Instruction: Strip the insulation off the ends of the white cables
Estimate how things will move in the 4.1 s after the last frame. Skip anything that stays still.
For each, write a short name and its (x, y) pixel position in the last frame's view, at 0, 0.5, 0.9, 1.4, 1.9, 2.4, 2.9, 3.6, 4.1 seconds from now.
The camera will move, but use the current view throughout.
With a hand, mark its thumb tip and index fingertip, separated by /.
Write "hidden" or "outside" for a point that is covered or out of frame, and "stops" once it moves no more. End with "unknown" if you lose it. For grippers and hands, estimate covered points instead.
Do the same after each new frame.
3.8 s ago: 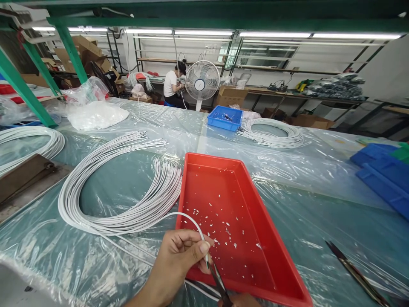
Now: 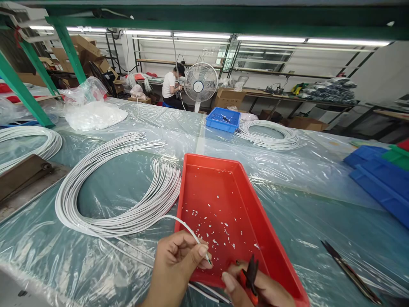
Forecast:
orange-handled scissors: hidden hidden hidden (231, 270) (233, 278) (224, 280) (256, 271) (263, 297) (252, 290)
single white cable: (174, 217) (172, 223) (172, 223) (171, 221) (172, 224) (170, 228) (174, 228) (180, 245) (161, 258)
left hand: (209, 244)/(204, 252) (210, 249)/(210, 259) (211, 250)/(209, 261) (212, 249)/(212, 260) (212, 251)/(212, 261) (215, 254)/(216, 265) (219, 253)/(221, 263) (227, 257)/(234, 278) (213, 264)/(229, 266)

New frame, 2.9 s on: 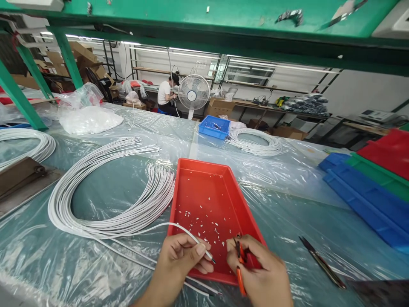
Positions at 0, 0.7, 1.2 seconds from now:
orange-handled scissors: (240, 260) (242, 275) (233, 268)
single white cable: (169, 223) (174, 237) (157, 248)
left hand: (208, 242)/(210, 252) (214, 245)/(220, 264) (202, 252)/(216, 253)
right hand: (232, 249)/(230, 250) (238, 262)/(224, 267) (218, 253)/(215, 265)

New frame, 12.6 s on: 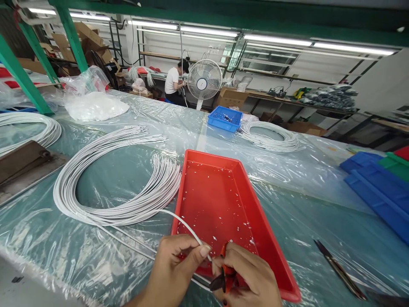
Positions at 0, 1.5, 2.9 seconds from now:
orange-handled scissors: (225, 276) (245, 249) (243, 227)
left hand: (209, 246)/(218, 267) (194, 290)/outside (177, 247)/(193, 240)
right hand: (224, 272)/(220, 280) (237, 241)/(229, 234) (220, 211)/(222, 216)

